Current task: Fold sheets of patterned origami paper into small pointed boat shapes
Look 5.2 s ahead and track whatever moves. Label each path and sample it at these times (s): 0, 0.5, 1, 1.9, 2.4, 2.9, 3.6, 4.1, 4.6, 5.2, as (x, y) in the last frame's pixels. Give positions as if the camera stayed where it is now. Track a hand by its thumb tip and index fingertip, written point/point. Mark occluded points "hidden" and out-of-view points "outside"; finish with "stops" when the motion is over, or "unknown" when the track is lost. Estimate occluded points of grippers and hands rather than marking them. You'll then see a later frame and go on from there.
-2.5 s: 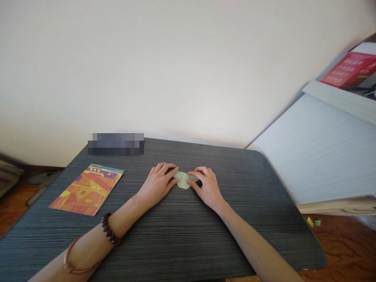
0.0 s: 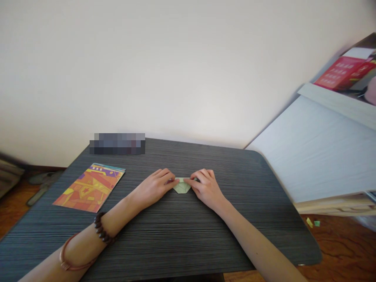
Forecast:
left hand: (172, 186)/(179, 182) (169, 191)/(177, 183) (170, 191)/(179, 182) (173, 184)/(174, 177) (180, 181)/(183, 178) (181, 187)/(183, 176) (181, 181)/(183, 178) (179, 181)/(182, 180) (174, 186)/(184, 180) (173, 184)/(181, 185)
right hand: (191, 183)/(183, 180) (192, 187)/(186, 182) (194, 187)/(187, 181) (189, 183)/(188, 180) (190, 186)/(191, 184) (192, 180)/(188, 179) (189, 184)/(186, 181) (187, 183)/(187, 185) (189, 183)/(189, 186) (190, 185)/(189, 192)

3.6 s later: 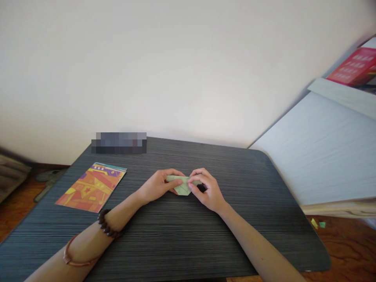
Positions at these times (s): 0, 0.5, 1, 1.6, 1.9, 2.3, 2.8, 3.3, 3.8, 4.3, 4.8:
light green folded origami paper: (183, 185) (184, 188) (187, 188) (183, 189) (183, 187) (184, 177) (182, 175) (182, 175) (181, 176) (182, 179) (181, 180)
left hand: (183, 182)/(186, 178) (181, 182)/(184, 180) (176, 187)/(186, 181) (175, 185)/(183, 186) (173, 181)/(181, 179) (174, 180)/(179, 179) (172, 181)/(176, 180) (172, 178)/(172, 179) (172, 177)/(170, 178) (173, 181)/(172, 183) (174, 182)/(172, 183)
right hand: (192, 185)/(189, 182) (190, 184)/(190, 185) (191, 184)/(191, 186) (192, 186)/(192, 193) (196, 183)/(193, 194) (195, 181)/(190, 179) (195, 184)/(190, 181) stops

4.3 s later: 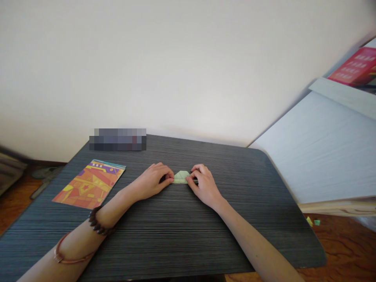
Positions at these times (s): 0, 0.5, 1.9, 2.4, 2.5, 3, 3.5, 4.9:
light green folded origami paper: (182, 177) (181, 178) (182, 179) (184, 177) (183, 176) (182, 181) (184, 182) (179, 188)
left hand: (173, 179)/(171, 181) (174, 180)/(171, 181) (171, 185)/(181, 187) (173, 179)/(178, 177) (173, 178)/(178, 177) (178, 181)/(181, 182) (171, 177)/(178, 177) (163, 183)/(177, 185)
right hand: (188, 178)/(191, 180) (188, 179)/(191, 180) (190, 182)/(192, 177) (186, 187)/(185, 177) (188, 184)/(184, 177) (188, 184)/(184, 182) (193, 182)/(189, 182) (193, 181)/(195, 191)

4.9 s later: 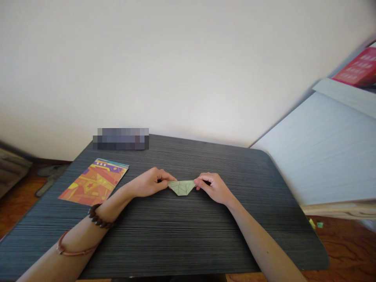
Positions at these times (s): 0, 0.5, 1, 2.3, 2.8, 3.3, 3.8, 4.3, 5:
left hand: (167, 182)/(180, 185) (179, 183)/(179, 187) (174, 182)/(183, 183) (183, 182)/(184, 180) (183, 181)/(185, 180) (184, 182)/(185, 181) (184, 183)/(184, 181) (182, 181)/(186, 178) (185, 182)/(182, 180)
right hand: (195, 181)/(198, 190) (192, 183)/(196, 191) (192, 180)/(193, 185) (192, 183)/(192, 183) (192, 182)/(192, 182) (192, 183)/(192, 185) (197, 182)/(195, 182) stops

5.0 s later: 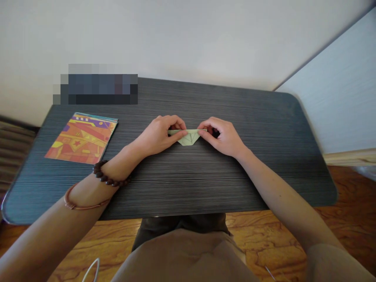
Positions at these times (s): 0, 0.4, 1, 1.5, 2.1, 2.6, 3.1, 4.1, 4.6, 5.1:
light green folded origami paper: (189, 137) (190, 136) (189, 137) (186, 131) (184, 127) (182, 126) (182, 127) (181, 134) (178, 128) (181, 130)
left hand: (187, 133)/(184, 132) (187, 134)/(188, 131) (189, 135)/(189, 134) (190, 142)/(193, 123) (185, 132)/(190, 131) (185, 131)/(185, 117) (183, 129)/(187, 124) (187, 136)/(190, 134) (188, 131)/(186, 130) (189, 132)/(191, 127)
right hand: (201, 133)/(199, 133) (203, 130)/(199, 131) (200, 135)/(197, 132) (204, 129)/(202, 127) (201, 130)/(199, 129) (202, 132)/(204, 125) (199, 135)/(201, 133) (199, 134)/(196, 136) (200, 131)/(197, 130) (199, 130)/(196, 130)

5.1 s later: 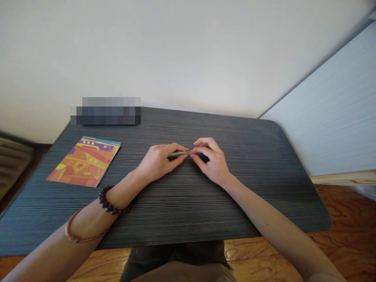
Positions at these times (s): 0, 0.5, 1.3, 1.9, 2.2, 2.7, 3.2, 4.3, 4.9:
light green folded origami paper: (177, 154) (179, 155) (175, 157) (173, 155) (173, 154) (173, 154) (172, 157) (171, 164) (174, 159)
left hand: (184, 156)/(187, 152) (185, 157)/(186, 154) (185, 157)/(188, 156) (185, 156)/(188, 156) (186, 157)/(188, 156) (187, 156)/(184, 156) (188, 157)/(186, 157) (185, 160)/(184, 165) (186, 162)/(185, 164)
right hand: (194, 155)/(191, 155) (194, 154)/(191, 155) (191, 157)/(192, 148) (190, 158)/(190, 155) (190, 158)/(190, 155) (191, 160)/(190, 158) (190, 162)/(190, 161) (189, 167)/(188, 164) (191, 164)/(190, 167)

